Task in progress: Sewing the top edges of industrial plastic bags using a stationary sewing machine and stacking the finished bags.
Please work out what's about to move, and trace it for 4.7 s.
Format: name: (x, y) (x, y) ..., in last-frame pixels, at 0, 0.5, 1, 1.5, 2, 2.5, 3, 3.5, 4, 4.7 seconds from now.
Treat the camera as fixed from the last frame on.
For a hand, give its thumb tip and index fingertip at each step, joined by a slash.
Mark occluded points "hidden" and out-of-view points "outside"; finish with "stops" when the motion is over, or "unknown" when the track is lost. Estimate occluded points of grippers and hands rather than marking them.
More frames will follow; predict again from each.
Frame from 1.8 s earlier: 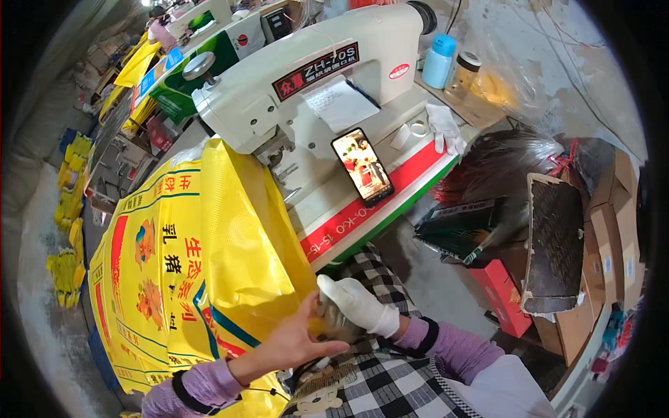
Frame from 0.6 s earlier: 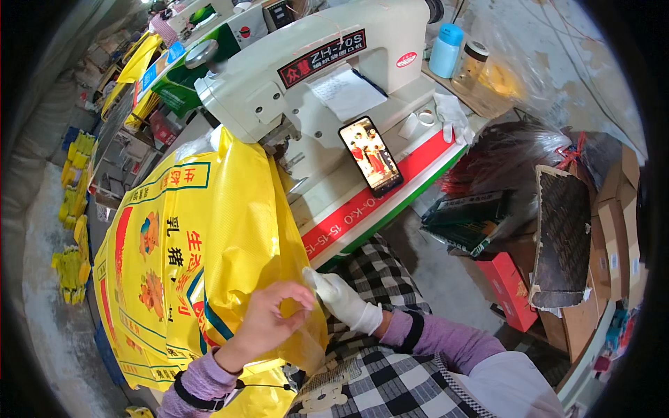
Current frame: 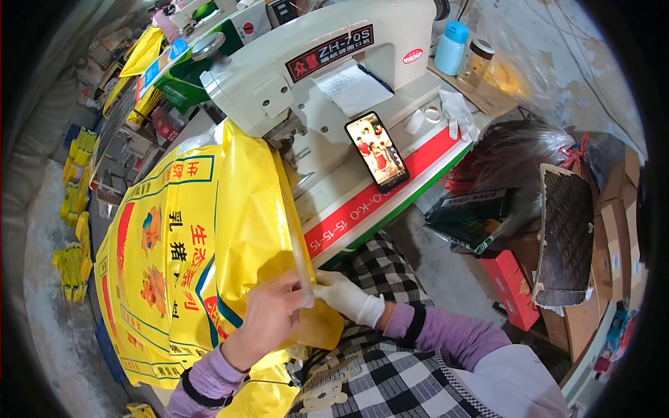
yellow woven plastic feed bag: (214, 251) (213, 248) (227, 257) (232, 262) (193, 192) (199, 194) (229, 195) (142, 134) (192, 261) (196, 270)
left hand: (305, 308)/(311, 302) (329, 285)/(324, 283) (345, 335)/(350, 321) (289, 230)/(272, 219) (178, 164)/(173, 159) (100, 179)/(84, 132) (171, 147)/(177, 143) unknown
right hand: (302, 291)/(296, 280) (322, 311)/(317, 300) (349, 291)/(341, 267) (371, 297)/(350, 263) (300, 197)/(295, 173) (290, 361)/(301, 335) (347, 328)/(336, 313) (249, 282)/(259, 270) (336, 350)/(321, 347) (342, 339)/(352, 331)

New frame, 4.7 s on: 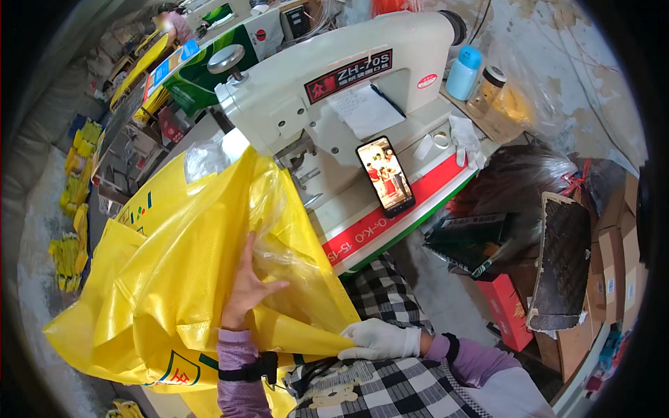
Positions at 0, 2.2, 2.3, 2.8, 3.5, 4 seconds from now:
yellow woven plastic feed bag: (199, 282) (207, 292) (210, 286) (175, 265) (130, 341) (179, 360)
left hand: (282, 274)/(253, 232) (304, 229)/(300, 237) (258, 210)/(257, 208) (232, 323)/(207, 283) (158, 408)/(158, 397) outside
right hand: (341, 356)/(350, 348) (367, 349)/(361, 341) (375, 342)/(371, 334) (321, 293)/(324, 280) (305, 380)/(285, 371) (238, 240)/(210, 239)

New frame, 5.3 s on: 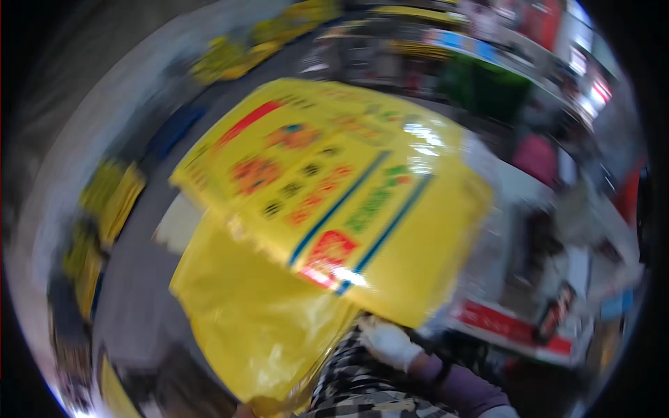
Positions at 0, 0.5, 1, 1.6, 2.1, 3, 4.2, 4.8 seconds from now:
yellow woven plastic feed bag: (256, 319) (382, 368) stops
yellow woven plastic feed bag: (324, 193) (344, 179) (348, 172) (383, 189) (375, 191) (389, 193) (372, 192) (346, 207)
left hand: (261, 392)/(253, 383) (321, 223)/(319, 195) (374, 180)/(376, 166) (430, 280)/(432, 281) (432, 307)/(429, 308) (432, 290)/(434, 286) (423, 289)/(407, 298) (320, 358)/(325, 342)
right hand: (368, 331)/(370, 324) (416, 307)/(416, 309) (458, 303)/(440, 294) (453, 301)/(435, 313) (459, 307)/(455, 316) (435, 335)/(451, 312) (420, 338)/(421, 325) (365, 333)/(367, 327)

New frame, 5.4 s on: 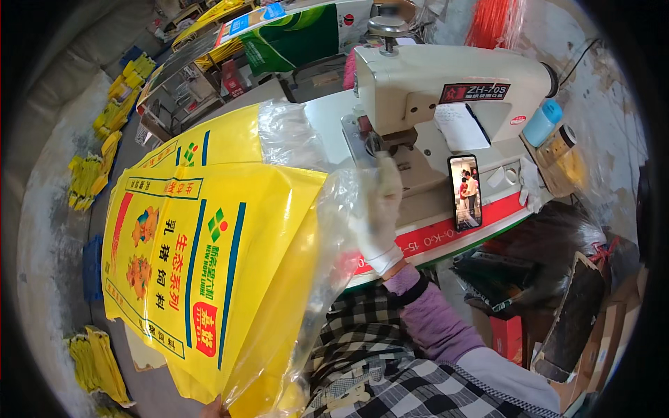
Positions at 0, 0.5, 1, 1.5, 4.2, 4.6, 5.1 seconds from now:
yellow woven plastic feed bag: (209, 272) (210, 263) (177, 268) (304, 228) (296, 234) (297, 230) (291, 207)
left hand: (221, 407)/(221, 401) (222, 413)/(218, 407) (177, 310)/(177, 297) (344, 139)/(356, 137) (383, 359)/(384, 351) (391, 337)/(386, 329) (385, 358)/(377, 356)
right hand: (340, 198)/(362, 167) (328, 203)/(331, 186) (261, 376)/(252, 363) (439, 317)/(439, 298) (405, 344)/(402, 316) (407, 322)/(411, 287) (382, 208)/(381, 182)

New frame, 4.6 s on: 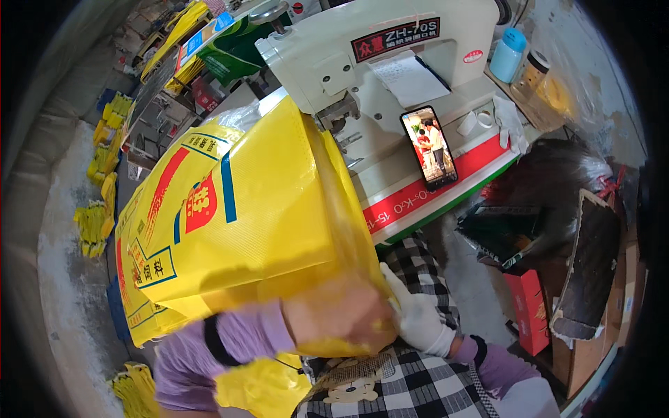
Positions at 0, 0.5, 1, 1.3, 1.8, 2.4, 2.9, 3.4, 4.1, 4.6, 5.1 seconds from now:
yellow woven plastic feed bag: (256, 230) (248, 209) (251, 219) (246, 225) (253, 232) (252, 227) (257, 226) (259, 224) (245, 194) (264, 186) (259, 186)
left hand: (372, 319)/(367, 312) (370, 342)/(362, 341) (302, 303)/(310, 291) (371, 327)/(369, 309) (375, 328)/(368, 321) (340, 330)/(341, 324) (363, 348)/(345, 333) (374, 347)/(367, 341) (299, 306)/(309, 282) (184, 89)/(206, 94) (180, 106)/(191, 104)
right hand: (389, 301)/(385, 264) (348, 186)/(341, 161) (368, 299)/(361, 262) (377, 302)/(374, 266) (377, 224)/(372, 219) (353, 289)/(355, 258) (366, 294)/(362, 264) (348, 213)/(357, 171) (335, 192)/(332, 167) (362, 249)/(354, 212) (331, 327)/(326, 299)

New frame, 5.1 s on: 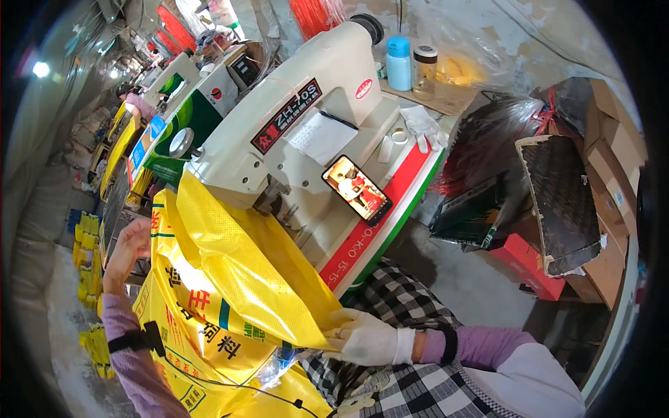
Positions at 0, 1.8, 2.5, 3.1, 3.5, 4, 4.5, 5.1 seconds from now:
yellow woven plastic feed bag: (230, 282) (212, 342) (216, 354) (219, 353) (220, 348) (227, 336) (235, 342) (215, 303)
left hand: (147, 234)/(154, 230) (354, 294)/(329, 255) (286, 291)/(277, 285) (286, 294)/(282, 290) (298, 298)/(296, 273) (304, 264)/(304, 262) (303, 253)/(290, 256) (266, 398)/(230, 382)
right hand: (329, 369)/(317, 349) (366, 397)/(371, 386) (315, 312)/(316, 295) (308, 301)/(307, 288) (305, 289)/(305, 286) (387, 347)/(374, 348) (395, 355)/(389, 354) (339, 311)/(339, 300)

